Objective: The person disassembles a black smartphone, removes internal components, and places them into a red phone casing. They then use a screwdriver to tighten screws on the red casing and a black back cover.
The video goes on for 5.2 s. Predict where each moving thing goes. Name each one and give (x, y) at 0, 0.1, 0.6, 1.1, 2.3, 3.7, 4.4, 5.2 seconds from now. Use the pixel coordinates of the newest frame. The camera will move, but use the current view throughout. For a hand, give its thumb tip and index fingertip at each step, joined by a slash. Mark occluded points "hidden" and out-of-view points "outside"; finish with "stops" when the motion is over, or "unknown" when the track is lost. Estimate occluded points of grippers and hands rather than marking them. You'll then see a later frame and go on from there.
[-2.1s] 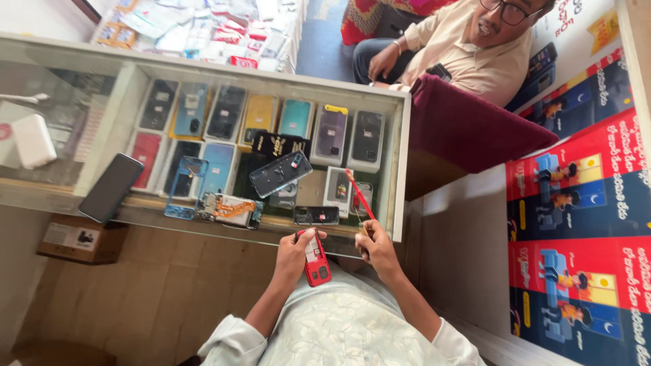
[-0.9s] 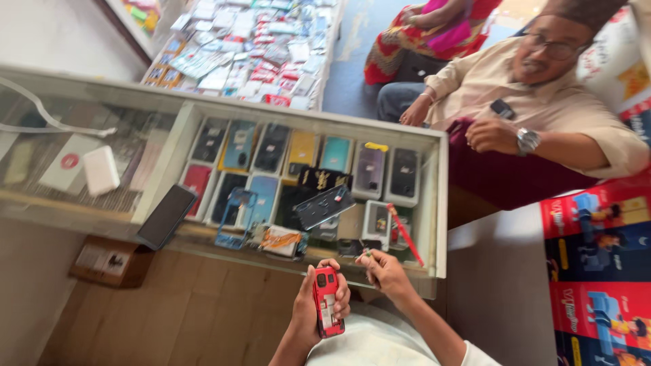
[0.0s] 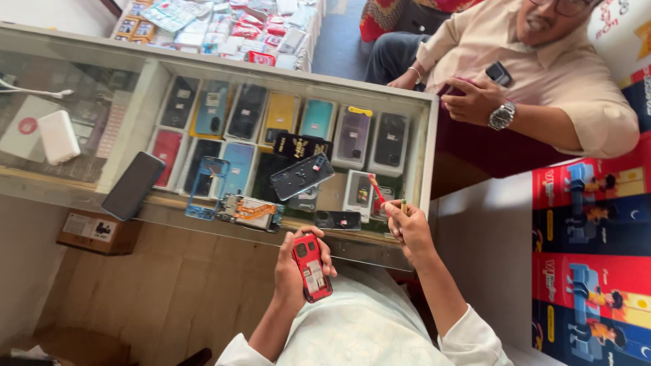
red phone casing: (312, 267) (313, 263) (307, 260) (299, 261) (320, 263) (328, 257) (347, 258) (338, 257)
green and yellow screwdriver: (405, 209) (411, 211) (406, 214) (366, 222) (379, 216) (384, 209) (374, 234) (386, 227)
left hand: (287, 230)/(318, 235) (285, 227)/(318, 232) (273, 226)/(308, 227) (266, 227)/(299, 229) (292, 227)/(325, 230) (304, 219)/(335, 222) (327, 229)/(352, 226) (315, 223)/(348, 229)
right hand: (385, 199)/(381, 203) (393, 196)/(386, 205) (389, 199)/(384, 210) (341, 227)/(363, 220) (362, 213)/(366, 208) (371, 206)/(370, 211) (357, 229)/(364, 230) (386, 234)/(388, 222)

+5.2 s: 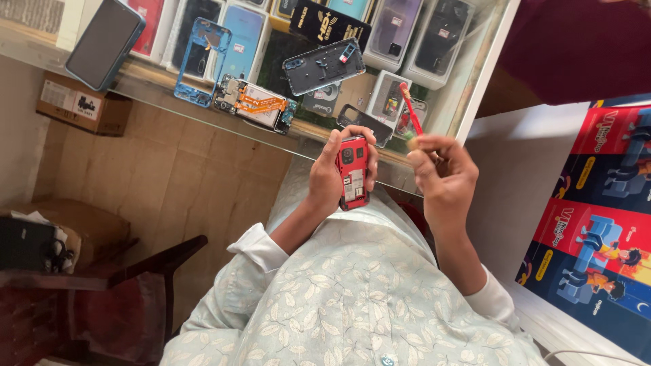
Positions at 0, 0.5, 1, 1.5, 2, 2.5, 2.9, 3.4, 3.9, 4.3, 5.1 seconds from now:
red phone casing: (353, 173) (350, 174) (351, 171) (345, 172) (349, 168) (346, 173) (348, 172) (347, 171) (314, 170) (311, 173) (322, 171)
green and yellow screwdriver: (416, 146) (401, 165) (390, 162) (391, 163) (390, 164) (391, 164) (392, 163) (385, 160) (401, 146) (390, 139) (370, 138)
small black back cover: (365, 124) (365, 124) (365, 124) (365, 124) (365, 124) (365, 124) (365, 124) (365, 124) (365, 124) (360, 135) (356, 141)
left hand: (332, 129)/(370, 142) (332, 135)/(364, 143) (350, 139)/(367, 149) (361, 151)/(367, 151) (359, 152)/(366, 152) (360, 154)/(366, 154) (362, 156)/(368, 157) (364, 153)/(367, 153) (322, 138)/(327, 134) (317, 142)/(321, 138) (330, 140)/(335, 136)
right hand: (414, 155)/(420, 141) (399, 168)/(402, 157) (393, 164)/(397, 159) (385, 157)/(391, 159) (385, 158)/(392, 160) (384, 160)/(390, 160) (387, 160)/(392, 160) (384, 161)/(387, 154) (392, 146)/(401, 130) (364, 150)/(380, 122) (358, 136)/(364, 130)

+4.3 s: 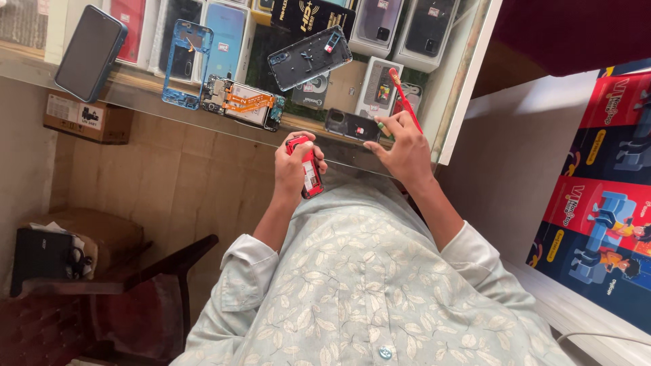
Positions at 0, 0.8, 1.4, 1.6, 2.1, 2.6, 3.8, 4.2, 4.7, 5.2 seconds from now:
red phone casing: (307, 168) (318, 165) (321, 163) (320, 163) (320, 164) (355, 187) (360, 185) (346, 163) (348, 161) (352, 160)
green and yellow screwdriver: (384, 127) (364, 128) (372, 122) (372, 125) (367, 127) (393, 155) (428, 136) (391, 172) (392, 165) (388, 163)
left hand: (310, 136)/(314, 131) (324, 133)/(329, 128) (326, 131)/(332, 127) (327, 130)/(333, 126) (327, 132)/(335, 125) (363, 173)/(375, 129) (374, 154)/(393, 143) (362, 144)/(372, 136) (360, 148)/(366, 142) (367, 147)/(370, 154)
right hand: (359, 140)/(373, 111) (351, 126)/(358, 121) (359, 121)/(365, 116) (359, 122)/(365, 119) (358, 123)/(363, 117) (374, 158)/(376, 151) (429, 146)/(423, 130) (390, 175)/(394, 164) (391, 169)/(396, 160) (384, 160)/(393, 157)

